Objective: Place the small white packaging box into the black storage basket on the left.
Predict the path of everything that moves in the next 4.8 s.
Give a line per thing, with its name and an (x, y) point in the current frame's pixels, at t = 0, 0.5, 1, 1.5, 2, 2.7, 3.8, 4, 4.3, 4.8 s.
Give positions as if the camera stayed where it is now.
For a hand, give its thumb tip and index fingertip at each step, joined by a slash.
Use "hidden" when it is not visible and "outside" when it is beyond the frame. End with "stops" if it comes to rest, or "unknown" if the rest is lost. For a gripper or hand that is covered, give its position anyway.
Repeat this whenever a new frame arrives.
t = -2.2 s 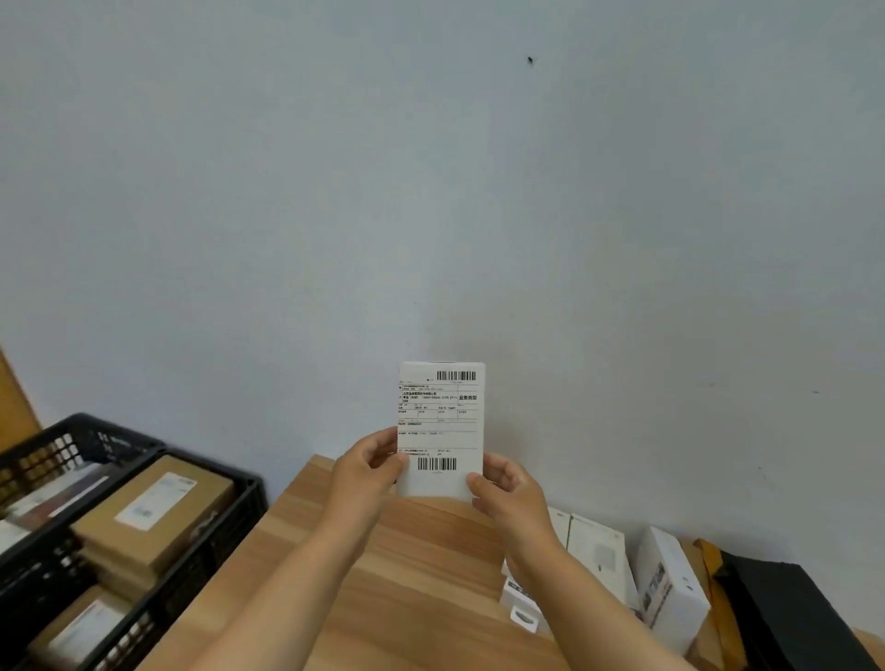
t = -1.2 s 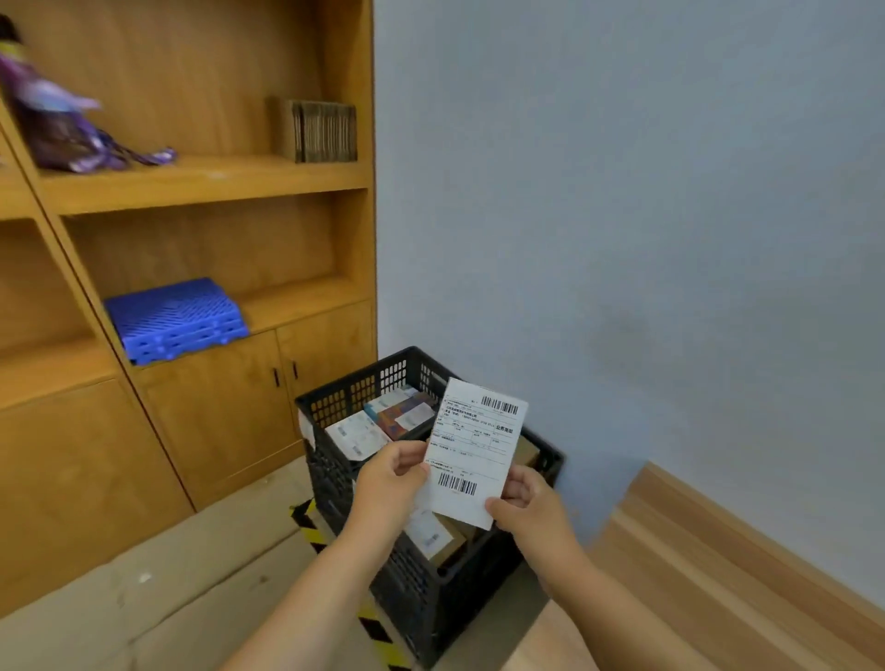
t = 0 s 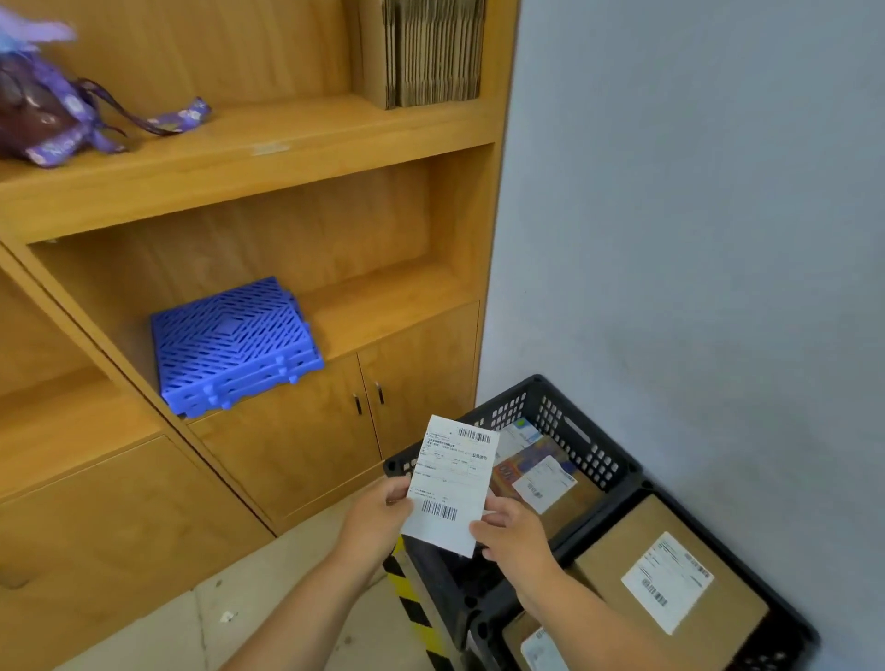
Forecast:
small white box with shipping label: (451, 484) (467, 413) (448, 437) (457, 459) (459, 459) (460, 429) hidden hidden hidden hidden
left hand: (405, 495)/(425, 479) (421, 411)/(431, 403) (428, 444)/(442, 437) (431, 476)/(460, 466) (434, 486)/(460, 475) (493, 457)/(502, 461) unknown
right hand: (475, 528)/(470, 508) (478, 458)/(480, 450) (445, 488)/(450, 483) (446, 494)/(461, 494) (455, 506)/(463, 493) (507, 494)/(509, 485) unknown

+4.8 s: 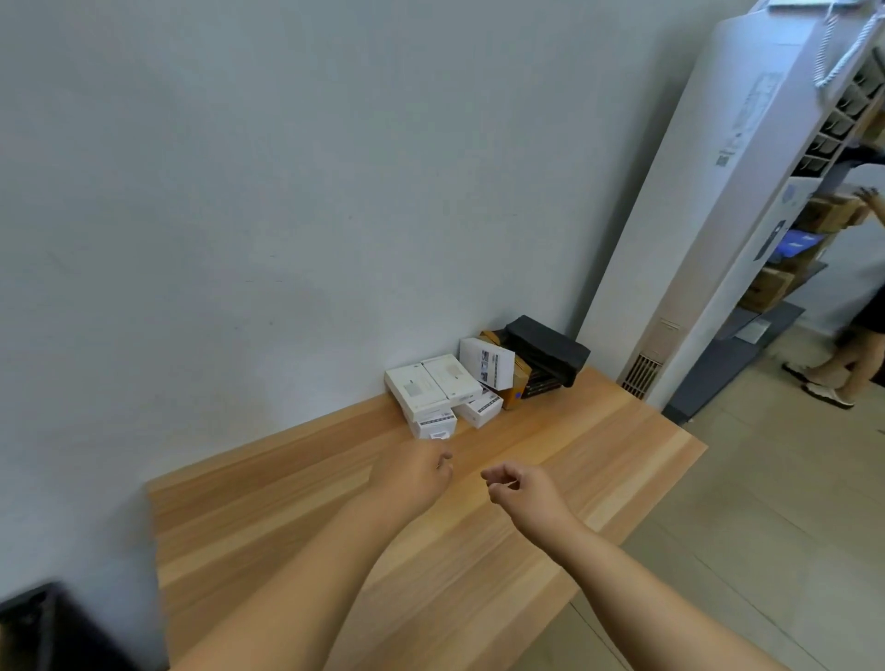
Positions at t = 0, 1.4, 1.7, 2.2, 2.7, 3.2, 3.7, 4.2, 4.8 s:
white charger box with shipping label: (416, 389) (416, 389) (415, 386) (412, 360) (408, 283) (412, 274) (404, 270) (397, 269) (324, 378)
left hand: (447, 456)/(453, 444) (426, 392)/(417, 391) (424, 395)/(414, 395) (411, 371)/(403, 367) (408, 307)/(405, 300) (395, 287)/(415, 277) (404, 273)/(402, 240) (394, 283)/(382, 242) (336, 405)/(329, 371)
right hand: (492, 486)/(477, 477) (473, 393)/(460, 372) (473, 395)/(457, 374) (472, 364)/(460, 342) (456, 281)/(443, 274) (460, 269)/(451, 251) (462, 266)/(443, 257) (444, 280)/(436, 259) (374, 378)/(368, 360)

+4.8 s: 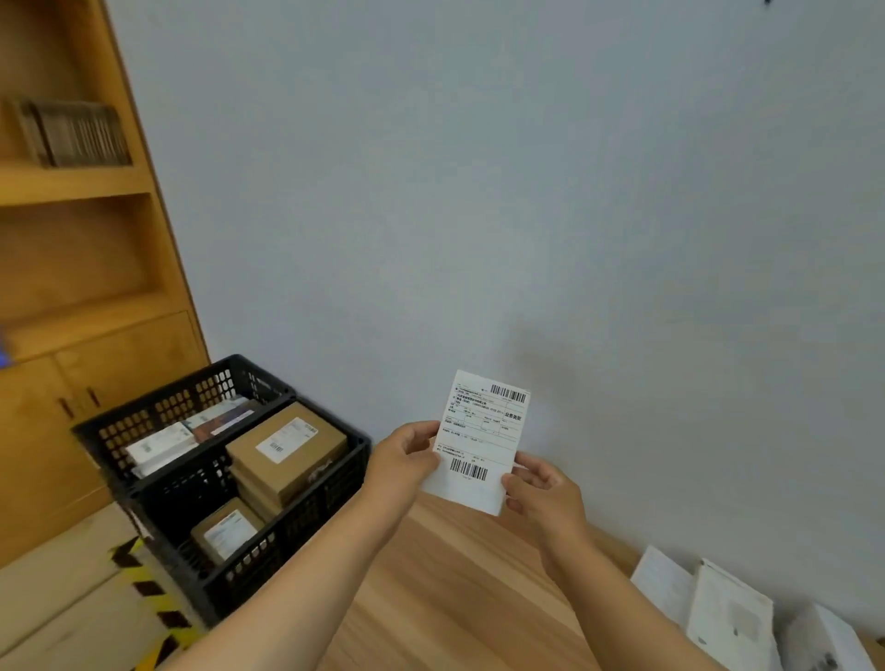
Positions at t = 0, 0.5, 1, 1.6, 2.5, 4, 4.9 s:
white charger box with shipping label: (477, 441) (247, 434) (18, 432) (42, 371) (111, 377) (164, 456) (171, 455)
left hand: (431, 459)/(448, 427) (182, 456)/(196, 422) outside outside/(6, 355) (75, 357)/(89, 358) (125, 453)/(149, 447) (136, 391)/(151, 393)
right hand: (505, 480)/(509, 456) (272, 468)/(279, 444) (41, 463)/(59, 434) (62, 394)/(65, 375) (105, 386)/(122, 384) (154, 465)/(174, 462) (135, 398)/(143, 392)

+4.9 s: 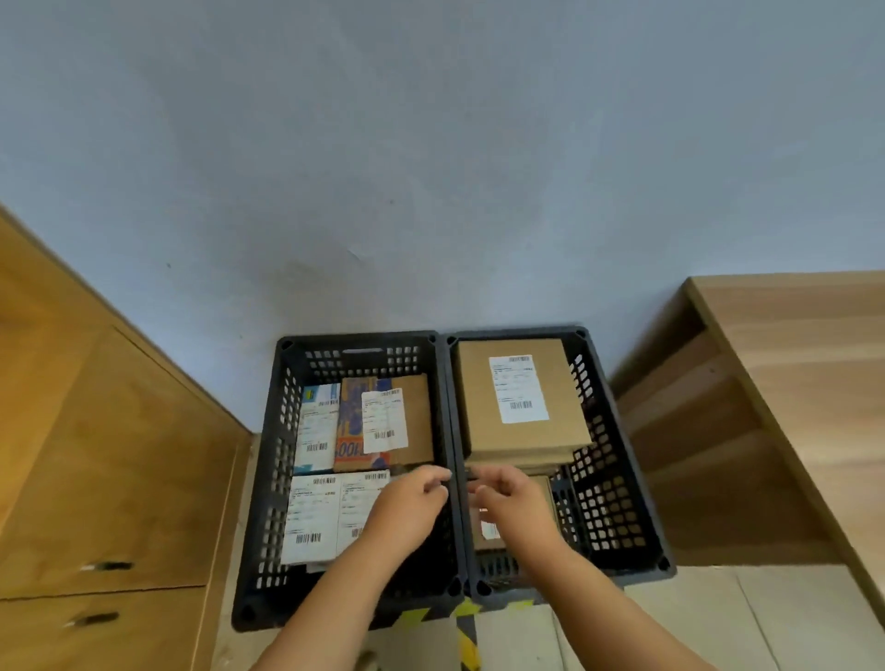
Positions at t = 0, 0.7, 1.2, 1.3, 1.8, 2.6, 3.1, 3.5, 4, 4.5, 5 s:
left hand: (443, 484)/(456, 467) outside outside outside outside outside outside outside outside outside outside
right hand: (478, 493)/(467, 476) outside outside outside outside outside outside outside outside outside outside

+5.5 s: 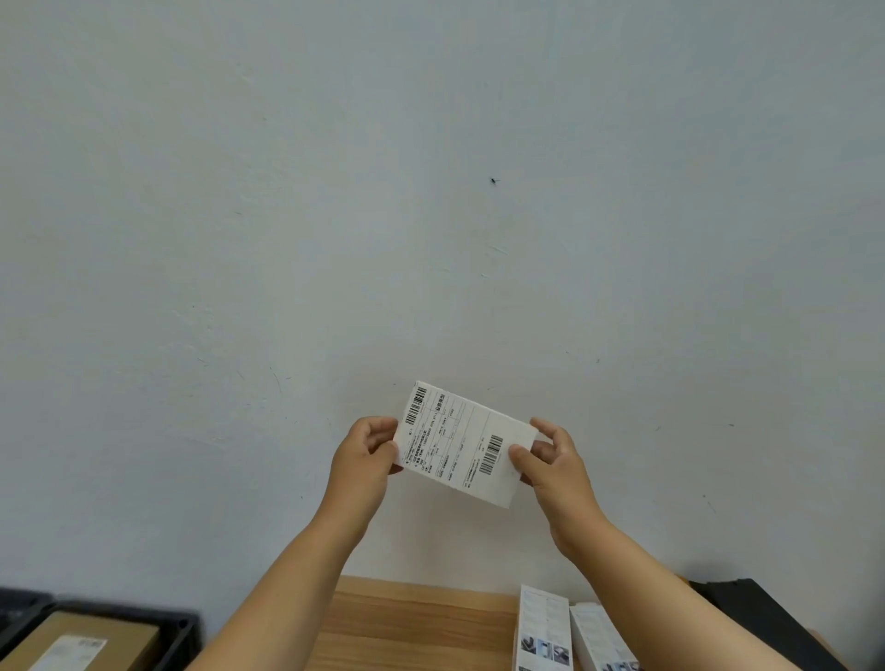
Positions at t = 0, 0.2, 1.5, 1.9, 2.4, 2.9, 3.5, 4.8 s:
white adapter box with shipping label: (463, 444) (465, 452) (246, 568) outside outside outside outside outside
left hand: (388, 449)/(399, 424) (393, 443)/(411, 420) (160, 660)/(183, 596) outside outside outside outside outside
right hand: (513, 447)/(525, 422) (511, 463)/(520, 420) (264, 612)/(271, 596) outside outside outside outside outside

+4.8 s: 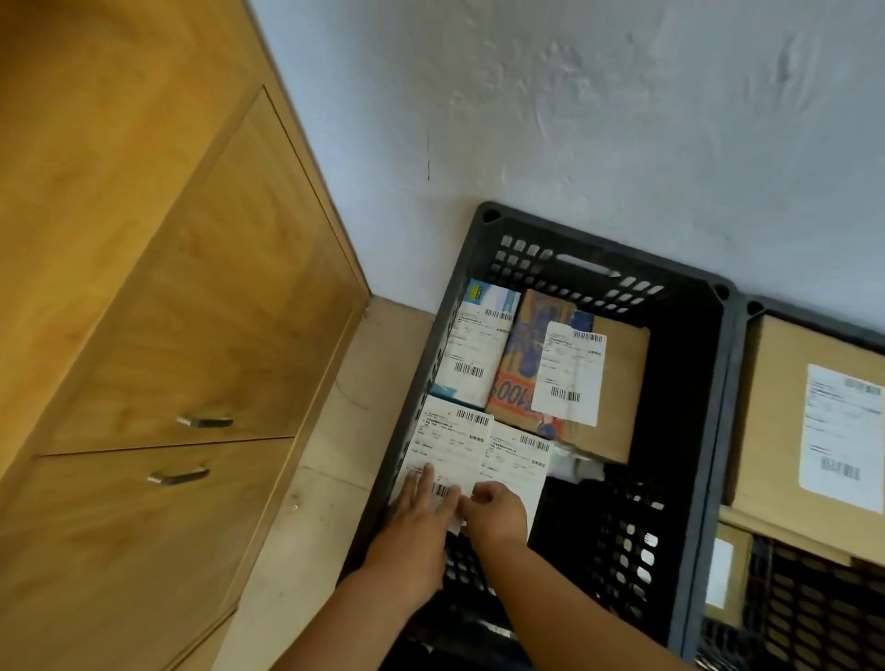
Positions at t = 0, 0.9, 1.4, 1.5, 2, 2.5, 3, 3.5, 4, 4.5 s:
left hand: (433, 547)/(458, 471) (463, 496)/(481, 450) (824, 579)/(829, 525) outside unknown
right hand: (456, 494)/(468, 496) (566, 521)/(555, 491) outside outside unknown

